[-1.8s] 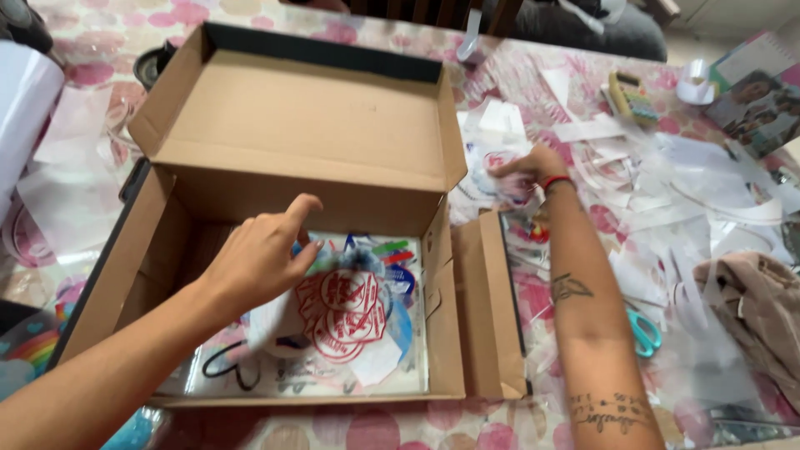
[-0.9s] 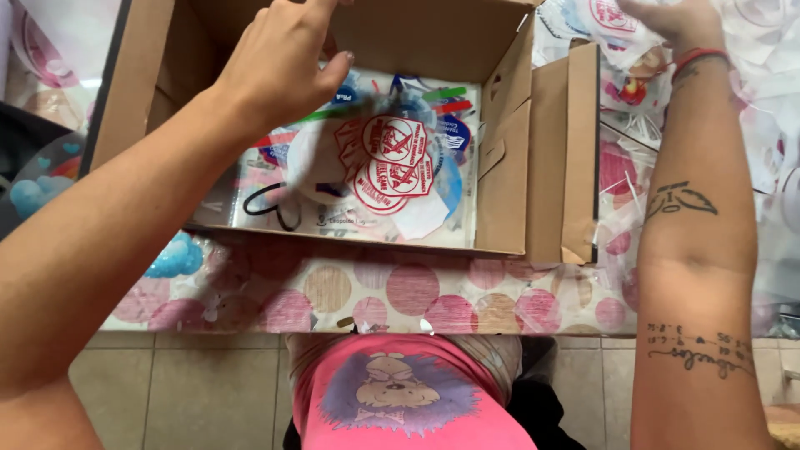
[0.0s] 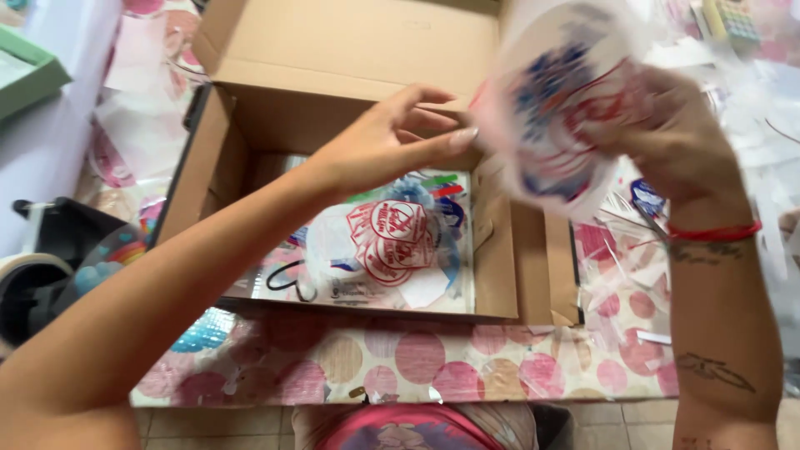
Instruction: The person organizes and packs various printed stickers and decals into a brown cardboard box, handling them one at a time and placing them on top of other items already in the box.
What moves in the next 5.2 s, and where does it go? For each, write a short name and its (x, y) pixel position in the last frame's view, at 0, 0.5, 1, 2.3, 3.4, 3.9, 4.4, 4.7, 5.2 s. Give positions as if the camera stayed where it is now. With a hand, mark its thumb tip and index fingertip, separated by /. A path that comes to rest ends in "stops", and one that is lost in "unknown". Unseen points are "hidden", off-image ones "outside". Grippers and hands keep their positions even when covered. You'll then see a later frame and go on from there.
red stamp and snowflake decal bunch: (569, 106) (355, 136) (297, 223) (311, 232) (297, 246) (304, 248) (306, 249) (316, 255) (316, 255)
black dandelion wish decal: hidden hidden hidden hidden hidden hidden hidden (684, 114) (633, 102)
black panda pocket decal: hidden hidden hidden hidden hidden hidden hidden (730, 194) outside
blue school badge decal bunch: hidden (561, 98) (561, 98) (561, 98) (561, 98) (572, 94) (634, 100) (746, 122) outside
left hand: (462, 138)/(457, 103) (345, 149)/(346, 129) (257, 222)/(266, 171) (246, 224)/(256, 216) (292, 209)/(293, 206) (310, 224)/(313, 208) (315, 218)/(323, 194) (334, 209)/(328, 182) (450, 186)/(430, 154)
right hand: (585, 138)/(586, 103) (418, 163)/(415, 123) (339, 221)/(326, 207) (562, 111)/(600, 96) (570, 114)/(611, 123) (530, 107)/(583, 80) (641, 129)/(657, 115) (783, 132)/(793, 122) outside

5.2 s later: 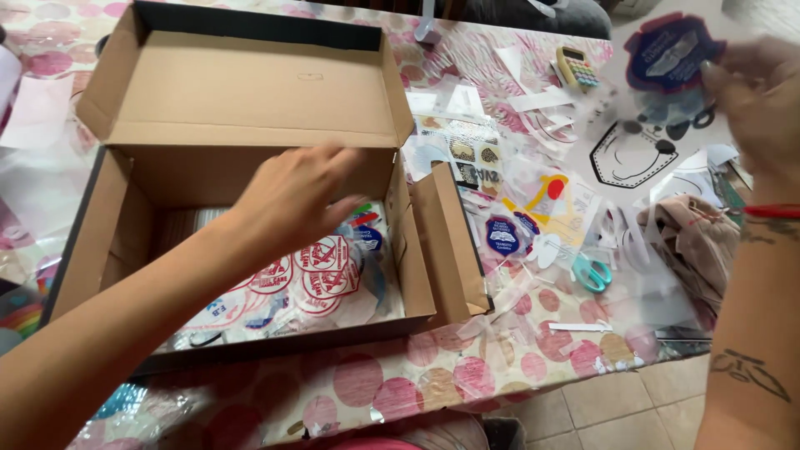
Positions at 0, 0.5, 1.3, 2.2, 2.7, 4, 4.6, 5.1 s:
black dandelion wish decal: (509, 129) (416, 111) (224, 279) stops
black panda pocket decal: (638, 150) (507, 181) (368, 227) (320, 265) (319, 254) hidden hidden hidden
blue school badge decal bunch: (671, 54) (520, 66) (361, 114) (293, 198) (336, 264) stops
small stack of blue school badge decals: (504, 235) (504, 235) (504, 235) (504, 235) (504, 235) (362, 203) (289, 240) (278, 247)
left hand: (363, 205)/(341, 179) (389, 140)/(382, 128) (184, 259)/(182, 241) (250, 220)/(245, 211) (220, 241)/(226, 238) (351, 208)/(339, 220) (292, 243)/(292, 212) (297, 294)/(301, 238)
right hand: (704, 66)/(710, 46) (554, 70)/(558, 54) (391, 120)/(383, 95) (328, 185)/(325, 182) (396, 193)/(370, 157) (369, 201)/(386, 188) (532, 161)/(542, 144) (577, 216)/(626, 192)

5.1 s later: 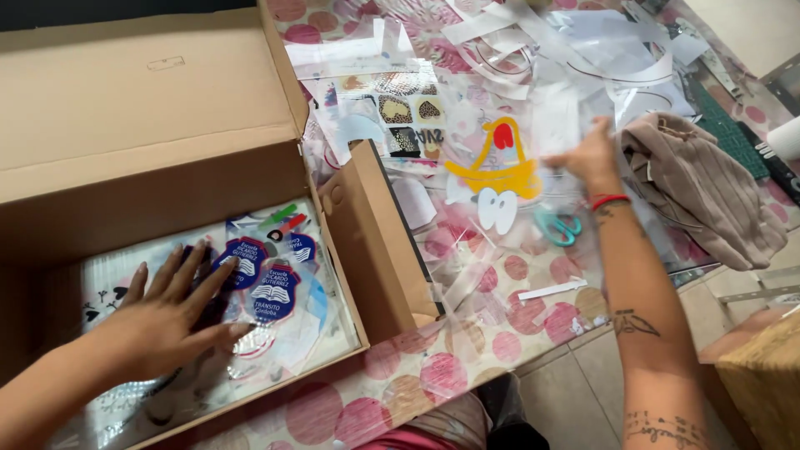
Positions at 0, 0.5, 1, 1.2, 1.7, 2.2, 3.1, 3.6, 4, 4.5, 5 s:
La vie est belle lettering decal: (556, 125) (525, 81) (340, 211) (285, 226) (9, 259) outside (162, 371) (222, 338) (200, 337) stops
yellow duck face decal: (496, 175) (496, 175) (496, 175) (508, 172) (554, 97) (205, 338) (210, 286) stops
rainbow be happy decal: hidden hidden hidden hidden (504, 154) (504, 154) (504, 154) (504, 154) (513, 146) (542, 138) (596, 96)
left hand: (239, 328)/(233, 261) (291, 289)/(299, 248) (283, 243)/(276, 228) (192, 281)/(219, 239) outside outside outside/(78, 392) (144, 385)/(123, 351) (166, 388)/(157, 315) (153, 413)/(143, 331) (145, 396)/(134, 326)
right hand: (543, 161)/(592, 123) (546, 135)/(540, 121) (510, 149)/(542, 91) (537, 175)/(598, 151) (580, 81)/(580, 81) (206, 378)/(225, 354) (232, 89)/(226, 106) (500, 131)/(516, 108) (492, 150)/(529, 124) (556, 145)/(575, 130) (640, 100)/(633, 95)

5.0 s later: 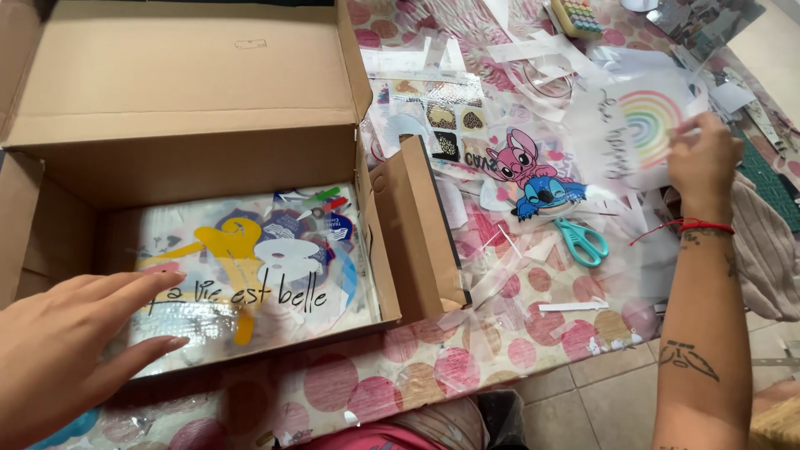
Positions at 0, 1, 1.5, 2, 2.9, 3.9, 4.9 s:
rainbow be happy decal: (638, 129) (555, 211) (564, 189) outside (250, 225) (265, 251) (265, 251)
Stitch and Angel cartoon decal: (531, 175) (523, 182) (533, 166) outside (205, 259) (201, 246) (201, 246)
round Spider-Man decal: hidden hidden hidden hidden (533, 176) (533, 176) (517, 166)
purple Huntrix star decal: hidden hidden hidden hidden (532, 144) (532, 144) (544, 116)
left hand: (178, 342)/(178, 277) outside/(85, 423) unknown
right hand: (681, 139)/(675, 134) (595, 207)/(590, 207) (596, 171)/(595, 173) outside (271, 184)/(264, 186) (412, 127)/(470, 92) (565, 126)/(583, 121)

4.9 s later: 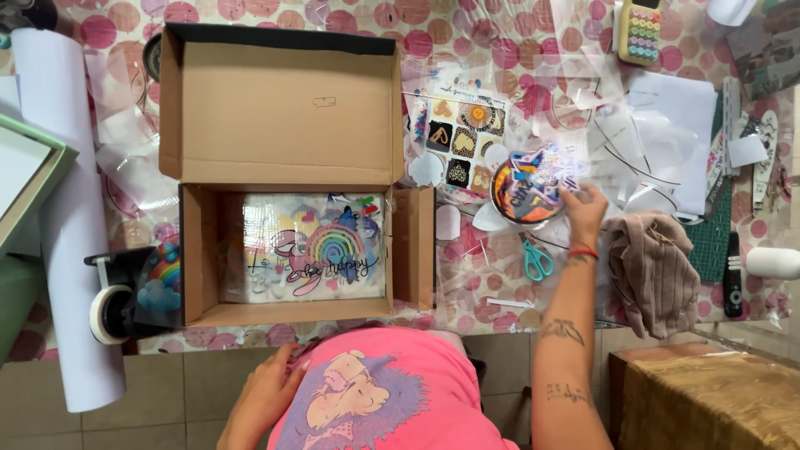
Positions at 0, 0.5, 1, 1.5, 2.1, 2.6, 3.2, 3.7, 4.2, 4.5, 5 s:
round Spider-Man decal: (522, 191) (559, 243) (334, 246) (342, 239) (342, 239) (342, 239) (342, 239) (342, 239) (342, 239) (342, 239) hidden
purple Huntrix star decal: (550, 172) (601, 210) (465, 225) (387, 268) (345, 261) (344, 260) (344, 260) (344, 260) (344, 260) (344, 260) hidden
leopard heart grid decal: (464, 141) (464, 141) (464, 141) (464, 141) (464, 141) (464, 141) (470, 142) (467, 154) (471, 156) (492, 166) (368, 249)
left hand: (304, 364)/(299, 350) (445, 283)/(436, 235) (312, 240)/(307, 229) (342, 251)/(345, 240) (313, 257)/(299, 249) (303, 250)/(274, 227) (306, 252)/(280, 225) (307, 251)/(285, 224) (307, 253)/(283, 226) (313, 251)/(294, 228) (325, 249)/(323, 244)
right hand: (559, 190)/(576, 187) (626, 247)/(637, 240) (498, 243)/(507, 238) (430, 238)/(438, 221) (513, 201)/(524, 195) (480, 180)/(512, 167) (444, 193)/(443, 156) (459, 189)/(469, 181) (447, 185)/(434, 161) (499, 177)/(499, 174) (400, 298)/(388, 291)

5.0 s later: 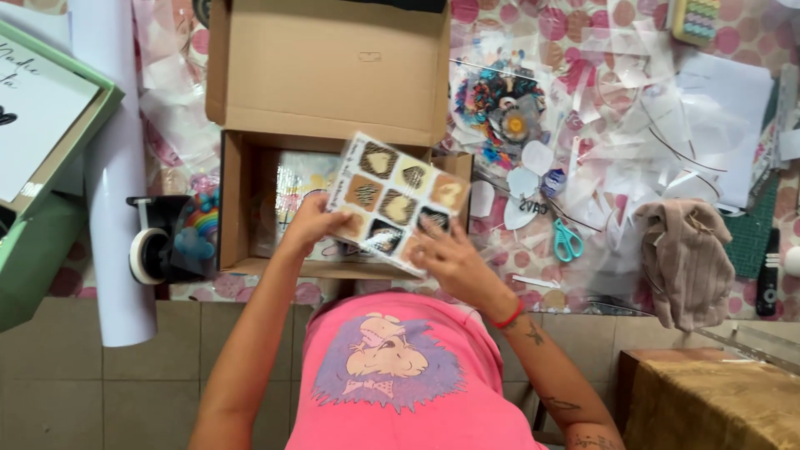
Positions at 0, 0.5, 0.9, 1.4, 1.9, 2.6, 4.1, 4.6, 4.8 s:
leopard heart grid decal: (398, 206) (350, 210) (338, 207) (338, 207) (338, 207) (338, 207) hidden hidden hidden
colorful woman with sunglasses decal: (498, 106) (498, 98) (509, 96) (446, 186) (411, 238) (394, 248) (356, 209) (353, 212) (352, 214)
colorful splash portrait decal: hidden hidden hidden hidden (418, 188) (362, 203) (291, 203) (287, 196) (287, 196)
left hand: (349, 211)/(347, 206) (328, 240)/(298, 209) (315, 225)/(278, 189) (401, 189)/(413, 195) (381, 223)/(377, 212) (354, 228)/(345, 218) (309, 210)/(305, 184) (318, 201)/(330, 200) (333, 222)/(321, 214)
right hand: (424, 261)/(412, 254) (467, 157)/(491, 105) (505, 124)/(497, 125) (451, 233)/(447, 234) (456, 223)/(488, 198) (432, 228)/(446, 209) (386, 191)/(393, 183) (388, 196)/(392, 190) (401, 191)/(407, 177)

